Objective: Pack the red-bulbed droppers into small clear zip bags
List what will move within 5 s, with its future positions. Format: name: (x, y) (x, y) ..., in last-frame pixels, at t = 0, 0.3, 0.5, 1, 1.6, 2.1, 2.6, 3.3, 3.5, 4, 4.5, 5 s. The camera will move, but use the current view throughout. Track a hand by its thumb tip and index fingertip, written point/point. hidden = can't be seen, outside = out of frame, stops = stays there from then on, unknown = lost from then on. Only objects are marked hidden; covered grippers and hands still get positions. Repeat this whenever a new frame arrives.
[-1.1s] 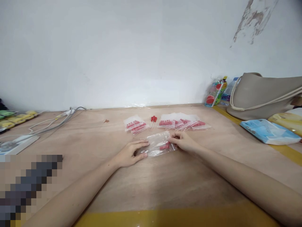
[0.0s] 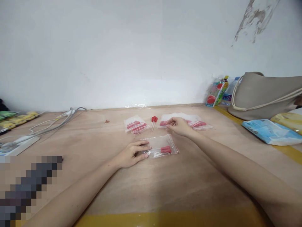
red-bulbed dropper: hidden (154, 123) (154, 124) (166, 122) (170, 141) (160, 146) hidden hidden hidden hidden hidden hidden
red-bulbed dropper: hidden hidden hidden (159, 124) (159, 124) (159, 124) (159, 124) (165, 124) (181, 127) (168, 139) (159, 143) hidden
left hand: (147, 156)/(152, 148) (147, 156)/(152, 148) (147, 157)/(152, 148) (147, 156)/(152, 148) (147, 156)/(151, 142) (147, 156)/(152, 143) (147, 156)/(152, 146) (147, 157)/(153, 146) (147, 157)/(153, 147) (147, 157)/(152, 143) (148, 156)/(153, 143) (148, 156)/(153, 146)
right hand: (167, 127)/(167, 125) (153, 118)/(156, 118) (153, 121)/(155, 119) (167, 117)/(168, 114) (175, 139)/(177, 137) (169, 143)/(169, 146) (163, 123)/(162, 124) (165, 114)/(166, 113) (183, 117)/(186, 116) (174, 136)/(179, 135) (166, 141)/(169, 141) (166, 127)/(166, 129)

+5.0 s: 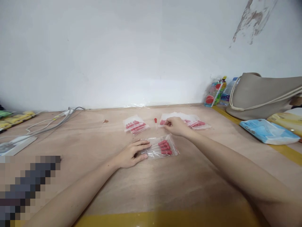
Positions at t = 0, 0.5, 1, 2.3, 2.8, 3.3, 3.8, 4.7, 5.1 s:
clear zip bag of droppers: (160, 147) (160, 149) (160, 149) (160, 148) (160, 148) (161, 152) (159, 142) (151, 130) (154, 128)
red-bulbed dropper: (156, 124) (154, 124) (184, 129) (159, 143) (158, 144) hidden hidden hidden hidden
clear zip bag of droppers: (132, 122) (132, 122) (132, 122) (132, 122) (132, 122) (132, 122) (124, 122) (121, 123) (121, 123)
clear zip bag of droppers: (166, 119) (166, 119) (166, 119) (166, 119) (166, 119) (166, 119) (166, 119) (172, 120) (173, 120)
left hand: (147, 156)/(153, 146) (147, 158)/(153, 147) (147, 158)/(153, 147) (147, 157)/(153, 144) (147, 157)/(153, 146) (147, 139)/(150, 132) (139, 131)/(141, 131) (152, 141)/(154, 131) (153, 136)/(156, 134)
right hand: (165, 127)/(165, 129) (155, 127)/(156, 120) (183, 127)/(190, 121) (165, 138)/(169, 145) (170, 139)/(169, 137) (174, 142)/(176, 141) (173, 137)/(173, 137) (172, 130)/(173, 130) (166, 135)/(165, 135)

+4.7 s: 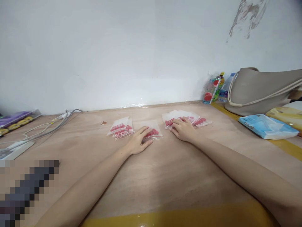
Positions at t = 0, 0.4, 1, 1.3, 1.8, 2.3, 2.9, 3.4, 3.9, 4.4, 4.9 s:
clear zip bag of droppers: (150, 130) (153, 127) (154, 127) (154, 127) (155, 126) (154, 126) (154, 127) (153, 127) (157, 122) stops
clear zip bag of droppers: (119, 125) (119, 125) (119, 125) (119, 125) (119, 125) (119, 125) (119, 125) (119, 125) (120, 124) (134, 124) (143, 129)
left hand: (151, 141)/(152, 130) (151, 136)/(155, 133) (149, 137)/(149, 137) (154, 136)/(156, 134) (160, 133)/(160, 134) (158, 133)/(158, 134) (147, 133)/(146, 135) (149, 135)/(151, 130) (125, 129)/(125, 126) (134, 124)/(139, 119) (146, 141)/(143, 127)
right hand: (171, 129)/(171, 129) (165, 134)/(164, 134) (165, 131)/(167, 135) (164, 132)/(166, 134) (162, 132)/(164, 133) (163, 131)/(164, 133) (165, 130)/(166, 131) (161, 133)/(158, 131) (161, 126)/(160, 126) (165, 130)/(162, 131) (159, 133)/(157, 132)

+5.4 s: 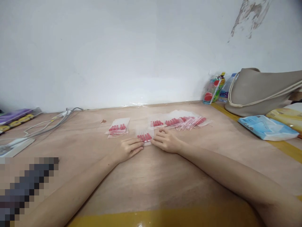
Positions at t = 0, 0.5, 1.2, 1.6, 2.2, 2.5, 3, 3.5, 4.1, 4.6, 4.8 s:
clear zip bag of droppers: (144, 135) (152, 137) (150, 137) (150, 137) (149, 139) (134, 128) (146, 122) stops
clear zip bag of droppers: (118, 125) (118, 125) (118, 125) (118, 125) (118, 125) (118, 125) (118, 125) (120, 125) (134, 129) (155, 141) (155, 142)
left hand: (142, 148)/(145, 145) (158, 148)/(159, 146) (154, 144)/(154, 145) (141, 145)/(142, 146) (149, 149)/(151, 139) (135, 131)/(139, 126) (146, 128)/(146, 121) (118, 132)/(120, 128) (131, 132)/(134, 128) (156, 153)/(159, 143) (149, 152)/(153, 149)
right hand: (155, 140)/(154, 142) (165, 143)/(166, 145) (163, 143)/(163, 144) (163, 142)/(165, 144) (161, 143)/(159, 145) (162, 142)/(160, 142) (164, 141)/(162, 141) (164, 140)/(163, 142) (166, 140)/(164, 140) (169, 147)/(168, 147) (169, 149)/(168, 150)

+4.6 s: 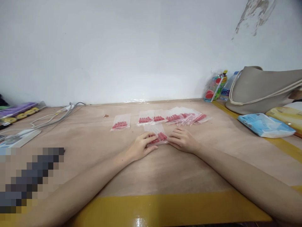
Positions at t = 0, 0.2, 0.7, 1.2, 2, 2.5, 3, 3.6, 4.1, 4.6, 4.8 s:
clear zip bag of droppers: (155, 134) (155, 135) (155, 135) (153, 133) (152, 136) (150, 134) (134, 113) (138, 119) stops
clear zip bag of droppers: (121, 123) (121, 123) (121, 123) (121, 123) (121, 123) (121, 123) (121, 123) (119, 123) (138, 142) (155, 135) (155, 135)
left hand: (156, 146)/(159, 138) (150, 146)/(153, 143) (146, 144)/(147, 146) (160, 144)/(161, 144) (142, 144)/(142, 145) (145, 142)/(149, 137) (134, 114)/(137, 113) (122, 131)/(121, 123) (139, 157)/(143, 145) (157, 148)/(159, 138) (155, 149)/(157, 141)
right hand: (168, 141)/(168, 142) (168, 143)/(168, 144) (167, 143)/(168, 146) (163, 142)/(163, 144) (164, 142)/(166, 146) (163, 144)/(162, 143) (165, 141)/(163, 141) (165, 141)/(163, 142) (164, 145)/(162, 141) (166, 144)/(164, 143) (167, 142)/(164, 144)

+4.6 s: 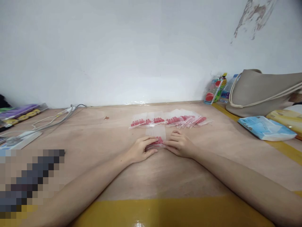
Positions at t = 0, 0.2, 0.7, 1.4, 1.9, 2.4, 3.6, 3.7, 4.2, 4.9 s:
clear zip bag of droppers: (159, 118) (159, 118) (159, 118) (159, 118) (159, 118) (159, 118) (150, 118) (139, 118) (131, 121) (129, 123)
clear zip bag of droppers: (148, 119) (148, 119) (148, 119) (148, 119) (148, 119) (148, 119) (135, 122) (130, 125) hidden hidden
clear zip bag of droppers: (138, 120) (138, 120) (138, 120) (138, 120) (138, 120) (138, 120) (121, 123) (117, 124) (112, 126) (112, 126)
clear zip bag of droppers: (155, 138) (155, 138) (156, 137) (155, 135) (154, 136) (154, 137) (111, 127) (105, 128) (102, 128) (102, 128)
clear zip bag of droppers: (172, 117) (172, 117) (172, 117) (172, 117) (172, 117) (172, 117) (172, 117) (172, 117) (170, 117) (153, 122)
left hand: (157, 151)/(160, 140) (156, 151)/(158, 143) (150, 147)/(154, 145) (159, 145)/(161, 144) (160, 145)/(160, 145) (145, 144)/(141, 148) (136, 128)/(137, 123) (130, 130)/(131, 124) (138, 132)/(139, 124) (148, 132)/(149, 129)
right hand: (166, 146)/(164, 145) (167, 144)/(165, 146) (170, 141)/(167, 143) (165, 144)/(167, 145) (166, 144)/(166, 146) (169, 142)/(168, 145) (156, 119)/(155, 119) (146, 121)/(144, 120) (159, 128)/(161, 118) (155, 133)/(154, 123)

